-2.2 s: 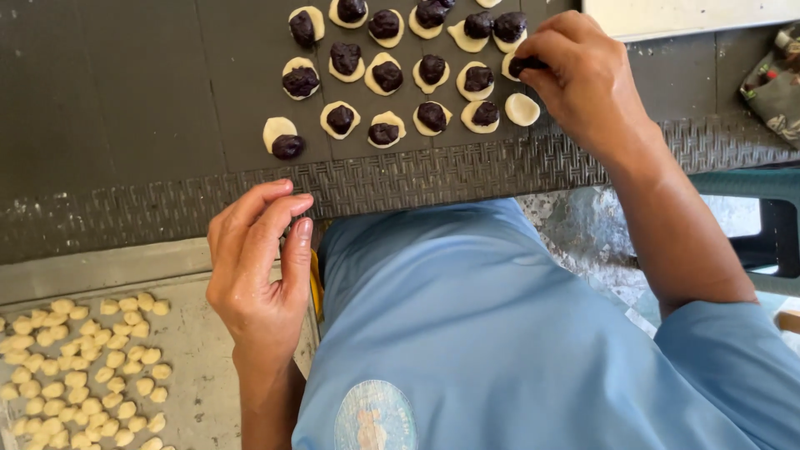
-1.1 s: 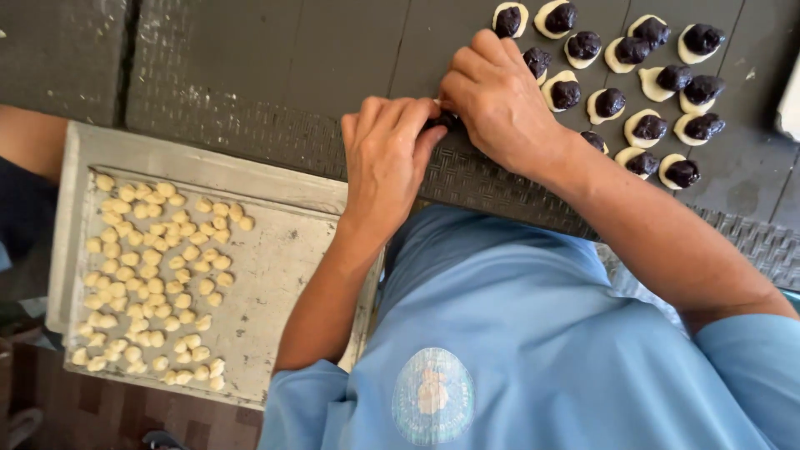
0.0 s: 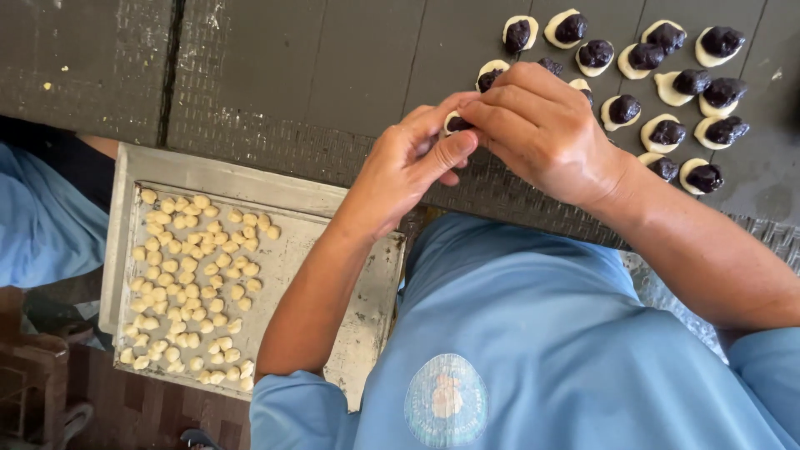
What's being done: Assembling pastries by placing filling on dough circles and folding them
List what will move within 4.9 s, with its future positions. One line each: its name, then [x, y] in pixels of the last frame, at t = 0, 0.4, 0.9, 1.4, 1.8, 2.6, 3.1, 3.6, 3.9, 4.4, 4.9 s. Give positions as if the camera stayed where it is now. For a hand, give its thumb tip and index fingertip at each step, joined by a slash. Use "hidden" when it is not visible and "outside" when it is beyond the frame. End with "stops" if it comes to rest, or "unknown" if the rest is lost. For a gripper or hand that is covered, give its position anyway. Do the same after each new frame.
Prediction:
dough circle with purple filling: [458, 122] [448, 141] [437, 122] [434, 124] [432, 126] [444, 118] stops
dough circle with purple filling: [492, 76] [492, 76] [492, 76] [492, 76] [492, 76] [492, 76] [504, 82] [505, 83] [485, 75] [488, 64] [465, 64]
left hand: [468, 132]/[480, 100] [451, 114]/[454, 127] [423, 134]/[426, 95] [422, 135]/[430, 116] [421, 137]/[419, 126] [451, 129]/[426, 97] [499, 90]/[500, 72] [486, 85]/[491, 70] [484, 80]/[480, 77] [472, 52]/[484, 35] [460, 72]/[468, 4]
right hand: [463, 129]/[466, 105] [450, 149]/[454, 128] [424, 130]/[437, 130] [426, 129]/[447, 125] [444, 125]/[450, 117] [409, 20]/[441, 33] [503, 45]/[495, 44] [507, 89]/[502, 50] [490, 77]/[495, 50] [468, 69]/[482, 39] [457, 80]/[465, 51]

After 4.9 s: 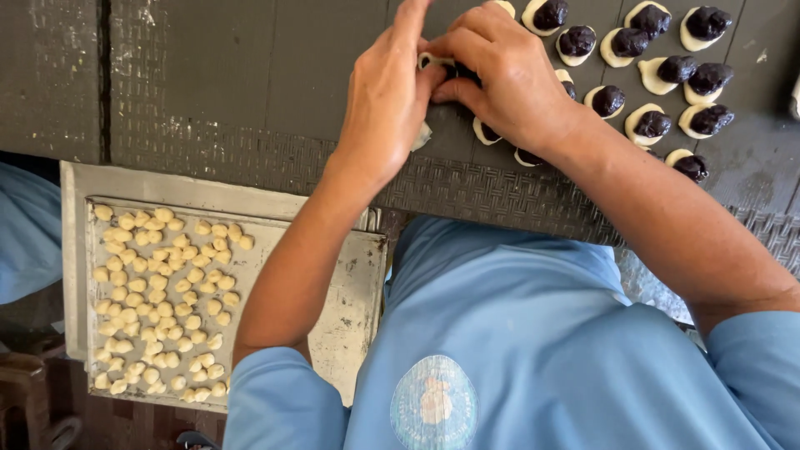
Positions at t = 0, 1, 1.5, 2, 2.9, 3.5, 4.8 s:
dough circle with purple filling: [486, 130] [486, 130] [486, 130] [486, 130] [491, 149] [500, 148] hidden
left hand: [432, 74]/[436, 1] [420, 92]/[415, 65] [368, 69]/[375, 34] [474, 102]/[472, 74] [495, 139]/[503, 120] [495, 140]/[512, 121] [463, 149]/[482, 97]
right hand: [430, 84]/[436, 54] [441, 61]/[446, 55] unknown

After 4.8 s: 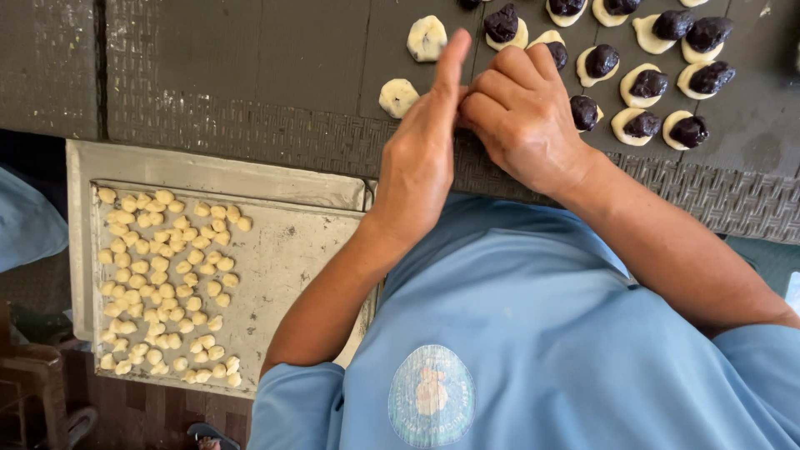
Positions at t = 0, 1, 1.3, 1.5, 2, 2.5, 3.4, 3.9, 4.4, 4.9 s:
dough circle with purple filling: hidden [457, 110] [461, 108] [465, 109] [473, 111] [470, 109] stops
left hand: [447, 108]/[461, 46] [457, 115]/[456, 108] [438, 111]/[431, 81] [381, 111]/[367, 98] [488, 117]/[485, 84] [526, 123]/[537, 77] [559, 129]/[565, 92] [524, 122]/[551, 90] [518, 126]/[515, 99] [515, 123]/[514, 102]
right hand: [463, 96]/[475, 112] [460, 105]/[465, 105] [453, 76]/[461, 52] [383, 92]/[363, 7] [548, 46]/[552, 47] [538, 131]/[533, 108] [557, 118]/[564, 102] [528, 131]/[555, 117] [538, 124]/[549, 92] [522, 99]/[536, 100]

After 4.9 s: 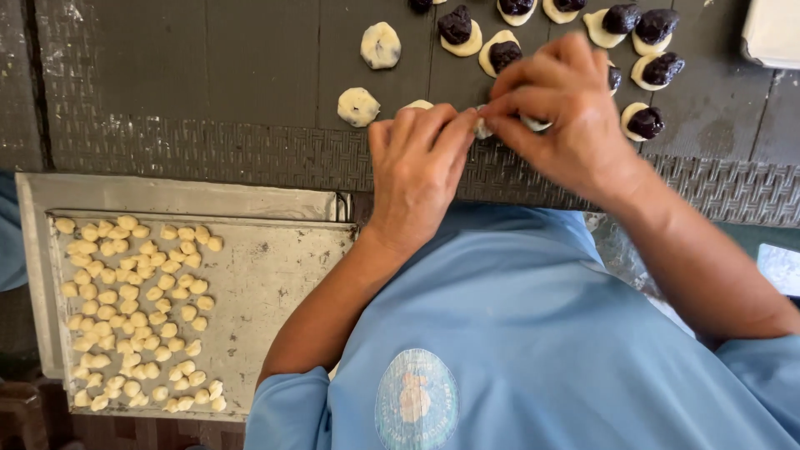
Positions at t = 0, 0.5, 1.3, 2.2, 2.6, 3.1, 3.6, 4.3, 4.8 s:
dough circle with purple filling: [535, 121] hidden hidden [576, 86] [560, 129] [559, 114] [553, 119] [548, 119] [538, 123]
left hand: [472, 130]/[469, 109] [437, 115]/[428, 103] [539, 128]/[558, 83] [578, 100]/[582, 73] [565, 117]/[564, 122] [542, 117]/[578, 61] [552, 115]/[548, 105] [552, 115]/[552, 106] [484, 100]/[486, 59]
right hand: [477, 106]/[490, 105] [432, 76]/outside [555, 133]/[544, 121] [578, 91]/[587, 85] [565, 133]/[582, 129] [540, 114]/[560, 104] [554, 120]/[565, 99] [546, 116]/[576, 104] [486, 78]/outside

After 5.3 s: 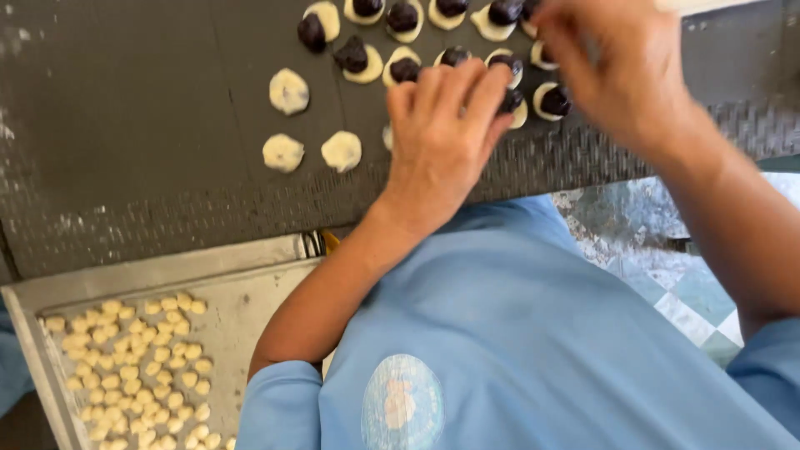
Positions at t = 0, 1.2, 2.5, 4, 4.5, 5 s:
dough circle with purple filling: [512, 108] [525, 129] hidden [527, 160] [541, 141] [552, 146]
left hand: [511, 109]/[500, 78] [509, 106]/[526, 106] [518, 129]/[571, 66] [468, 141]/[457, 134] [547, 153]/[536, 123] [481, 107]/[484, 69]

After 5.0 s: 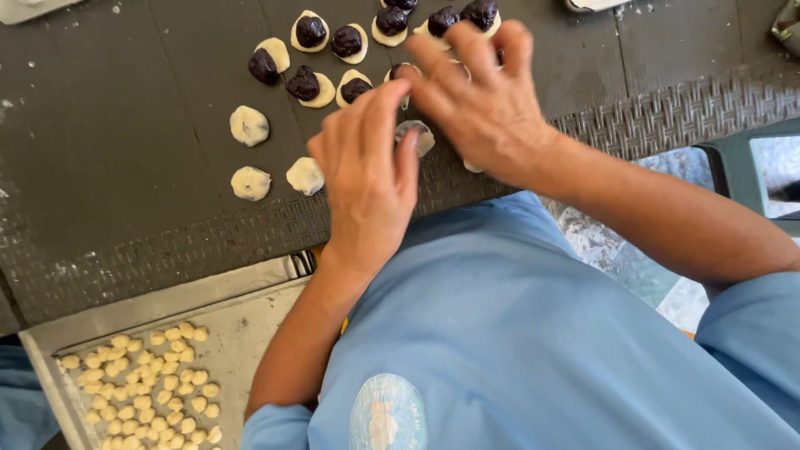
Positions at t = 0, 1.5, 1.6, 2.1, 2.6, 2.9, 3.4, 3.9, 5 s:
dough circle with purple filling: [472, 165] [472, 165] [472, 165] [472, 165] [472, 165] [472, 165] [472, 165] [467, 156] outside
pale dough circle: hidden [546, 84] [539, 80] [539, 111] [528, 106] [532, 104] [524, 106] [517, 109] outside
left hand: [415, 123]/[409, 88] [552, 95]/[535, 107] [548, 94]/[558, 78] [536, 99]/[540, 93] [505, 103]/[519, 70] [526, 104]/[530, 96] [450, 93]/[454, 43] [468, 139]/[462, 131] outside
right hand: [441, 79]/[417, 57] [530, 105]/[557, 74] [545, 87]/[556, 72] [538, 110]/[556, 108] [538, 110]/[550, 76] [525, 108]/[551, 106] [459, 69]/outside [523, 103]/[523, 73] outside

